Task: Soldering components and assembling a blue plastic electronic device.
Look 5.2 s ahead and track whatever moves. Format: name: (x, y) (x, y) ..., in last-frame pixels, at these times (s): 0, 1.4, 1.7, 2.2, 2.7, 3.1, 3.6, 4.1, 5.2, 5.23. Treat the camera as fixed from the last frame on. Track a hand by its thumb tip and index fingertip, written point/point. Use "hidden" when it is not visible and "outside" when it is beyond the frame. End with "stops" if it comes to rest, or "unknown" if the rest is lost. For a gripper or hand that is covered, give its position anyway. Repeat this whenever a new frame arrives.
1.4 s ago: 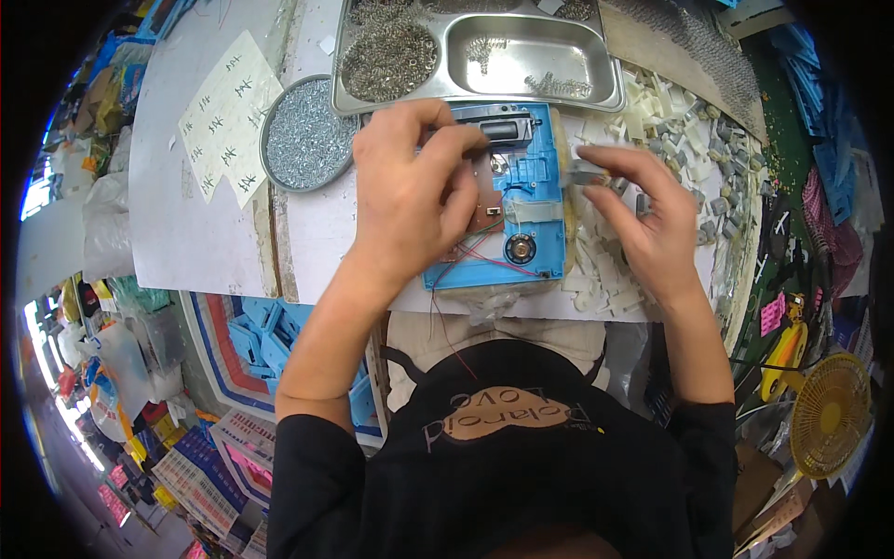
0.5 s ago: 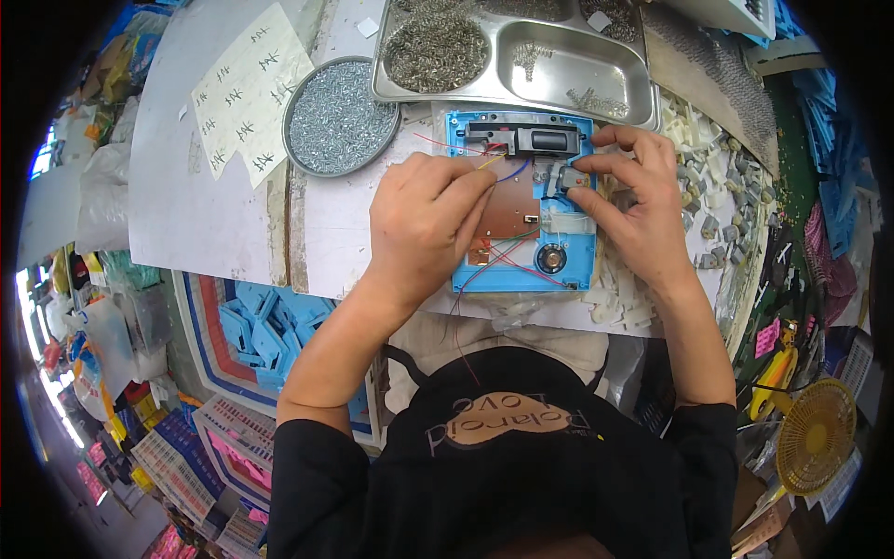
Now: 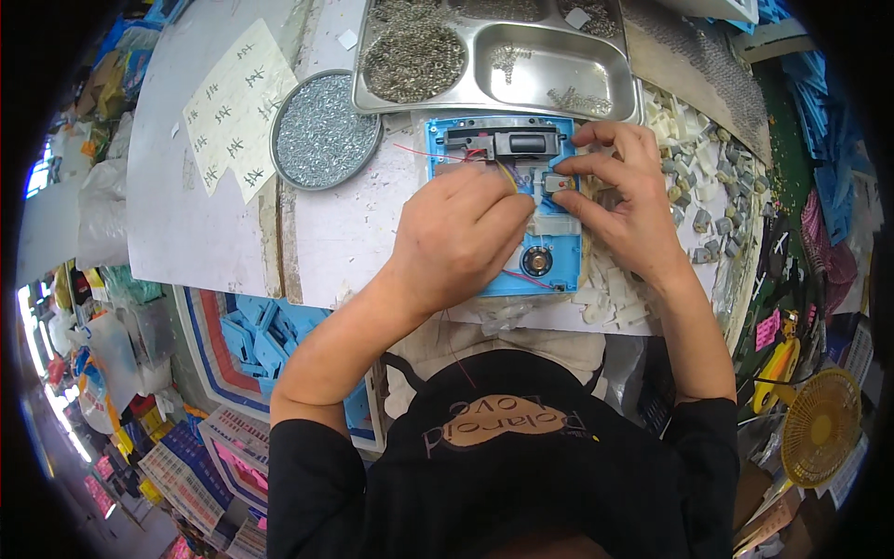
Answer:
black soldering iron: hidden hidden hidden hidden (814, 316) (687, 276) (649, 259) (645, 255) stops
left hand: (519, 220)/(526, 206) (406, 181)/(399, 153) (532, 178)/(546, 151) (535, 181)/(538, 172) (538, 184)/(538, 174) stops
right hand: (567, 197)/(569, 169) (550, 187)/(547, 170) (555, 178)/(565, 163) (720, 250)/(729, 251) (826, 343)/(825, 322) (694, 306)/(701, 280) (644, 271)/(658, 250) (641, 269)/(653, 247) (631, 267)/(647, 246) (632, 268)/(648, 246)

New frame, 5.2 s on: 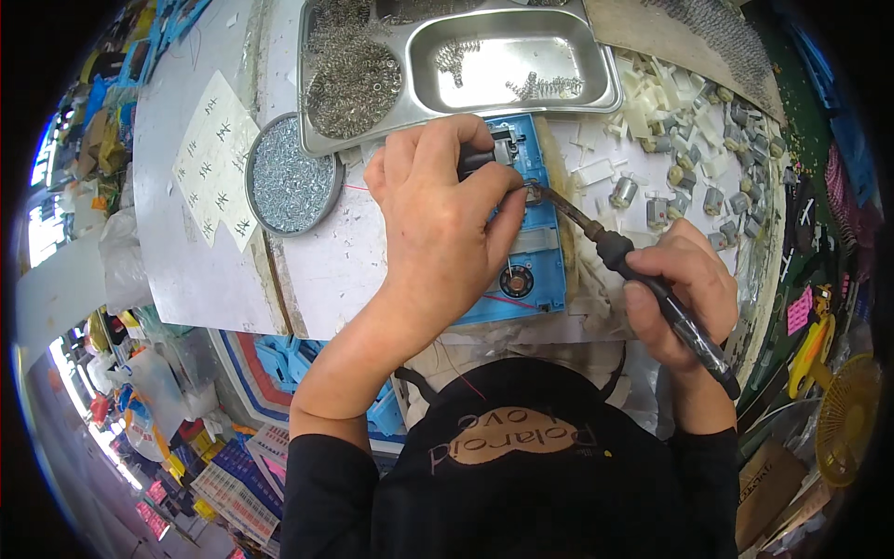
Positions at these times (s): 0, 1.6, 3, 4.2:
black soldering iron: (629, 264) (667, 264) (643, 286) (674, 272)
left hand: (508, 198)/(508, 185) (488, 207)/(494, 190) (510, 212)/(515, 205) (400, 206)/(385, 168)
right hand: (621, 280)/(637, 253) (659, 286)/(680, 255) (631, 300)/(649, 276) (667, 293)/(685, 265)

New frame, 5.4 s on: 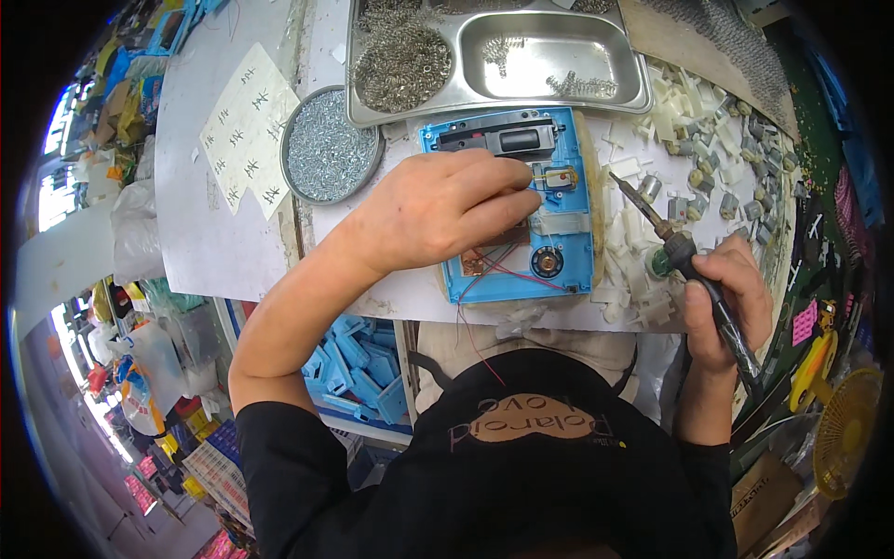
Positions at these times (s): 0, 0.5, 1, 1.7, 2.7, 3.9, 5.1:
black soldering iron: (687, 263) (682, 208) (480, 194) (561, 144) (681, 250) (605, 240) (605, 233)
left hand: (501, 221)/(522, 200) (439, 185)/(442, 173) (482, 230)/(485, 220) (504, 167)/(503, 155) (508, 175)/(500, 173) (493, 173)/(487, 172) (494, 171)/(486, 167)
right hand: (683, 283)/(701, 258) (654, 264)/(679, 202) (482, 204)/(439, 168) (528, 172)/(532, 112) (676, 278)/(694, 238) (593, 256)/(606, 223) (598, 246)/(605, 214)

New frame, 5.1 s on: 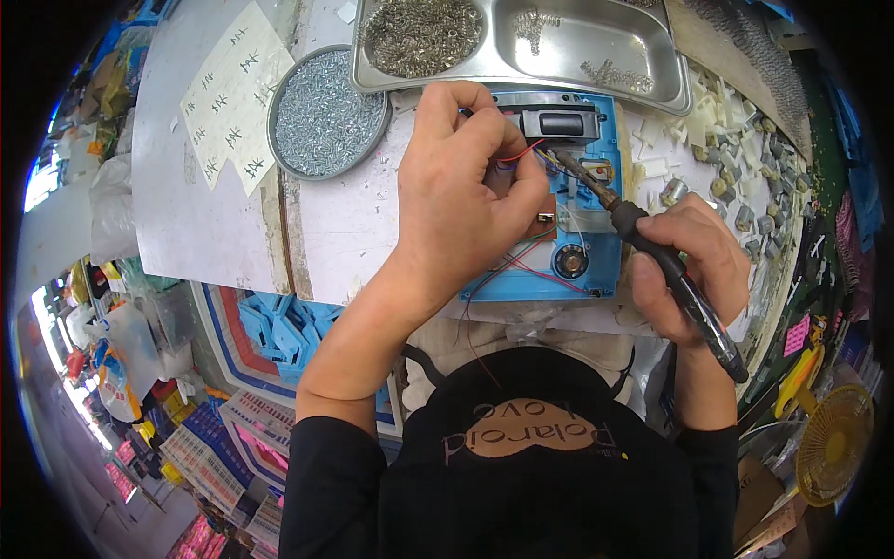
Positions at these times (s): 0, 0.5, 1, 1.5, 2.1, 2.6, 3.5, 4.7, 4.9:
black soldering iron: (644, 238) (645, 235) (654, 247) (672, 256) (705, 270) (732, 277) (683, 299) (710, 303) (722, 306)
left hand: (521, 156)/(514, 150) (520, 160)/(512, 150) (520, 159)/(513, 149) (520, 155)/(510, 148) (542, 233)/(562, 210) (575, 224)/(587, 212) (542, 247)/(554, 236) stops
right hand: (633, 251)/(648, 219) (631, 251)/(646, 215) (642, 259)/(660, 228) (658, 269)/(681, 237) (689, 280)/(712, 251) (719, 291)/(743, 265) (678, 313)/(683, 282) (704, 320)/(711, 281) (719, 327)/(727, 286)

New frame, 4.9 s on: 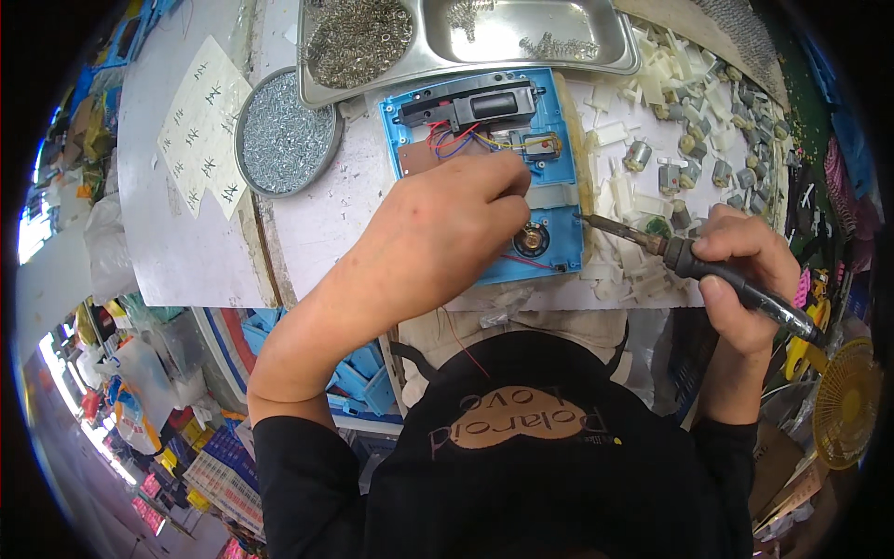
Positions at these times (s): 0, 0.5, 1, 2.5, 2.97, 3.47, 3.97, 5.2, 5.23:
black soldering iron: (700, 267) (695, 257) (667, 263) (806, 297) (851, 283) hidden hidden hidden hidden
left hand: (500, 229)/(508, 218) (507, 227)/(521, 206) (507, 230)/(521, 218) (497, 229)/(501, 214) (491, 224)/(506, 210) (475, 242)/(515, 217) (481, 220)/(501, 190) (516, 179)/(537, 149) (515, 179)/(537, 148)
right hand: (699, 290)/(703, 245) (698, 278)/(699, 233) (662, 282)/(665, 242) (809, 290)/(811, 267) (855, 271)/(856, 264) (756, 258)/(761, 227) (552, 152)/(583, 149) (552, 150)/(583, 142) (550, 149)/(581, 134)

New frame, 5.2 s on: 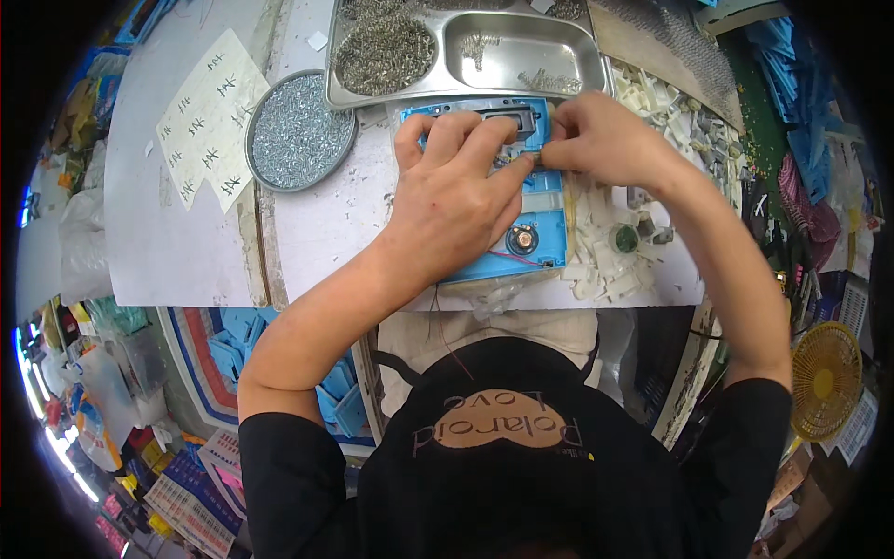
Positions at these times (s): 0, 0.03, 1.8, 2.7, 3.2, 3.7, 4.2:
blue plastic cover panel: hidden hidden hidden (810, 138) (649, 178) (503, 175) (485, 185)
left hand: (507, 190)/(528, 164) (507, 190)/(527, 163) (495, 153)/(490, 122) (495, 142)/(485, 112) (562, 161)/(570, 79) (480, 200)/(406, 108) (462, 214)/(400, 139)
right hand: (537, 167)/(562, 162) (536, 166)/(561, 155) (771, 96)/(780, 101) (833, 127)/(832, 113) (759, 141)/(735, 65) (571, 221)/(591, 149) (548, 219)/(541, 149)

